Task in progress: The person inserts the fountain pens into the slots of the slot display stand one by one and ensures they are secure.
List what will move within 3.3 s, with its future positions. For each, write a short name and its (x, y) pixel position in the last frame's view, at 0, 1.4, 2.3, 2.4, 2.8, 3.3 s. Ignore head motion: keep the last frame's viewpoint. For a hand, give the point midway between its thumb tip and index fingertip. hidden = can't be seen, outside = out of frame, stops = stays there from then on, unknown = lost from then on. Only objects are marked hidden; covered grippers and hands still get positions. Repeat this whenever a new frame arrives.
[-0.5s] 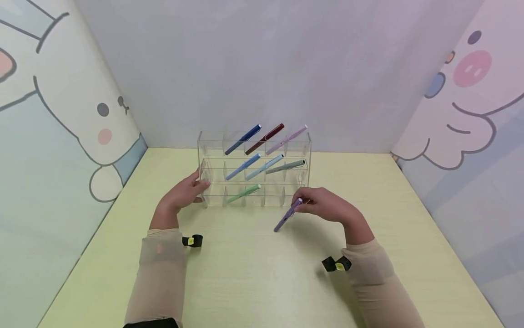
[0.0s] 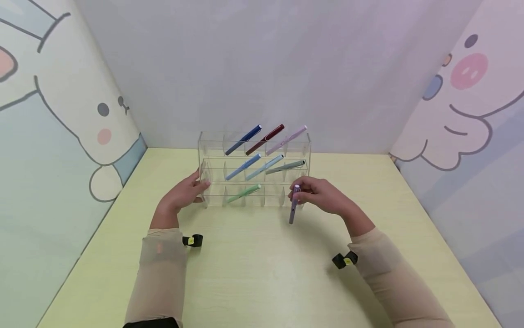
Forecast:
purple fountain pen: (294, 205) (276, 183) (269, 189) (266, 191) (263, 193) (263, 194)
right hand: (293, 195) (284, 172) (277, 181) (275, 183) (273, 186) (273, 189)

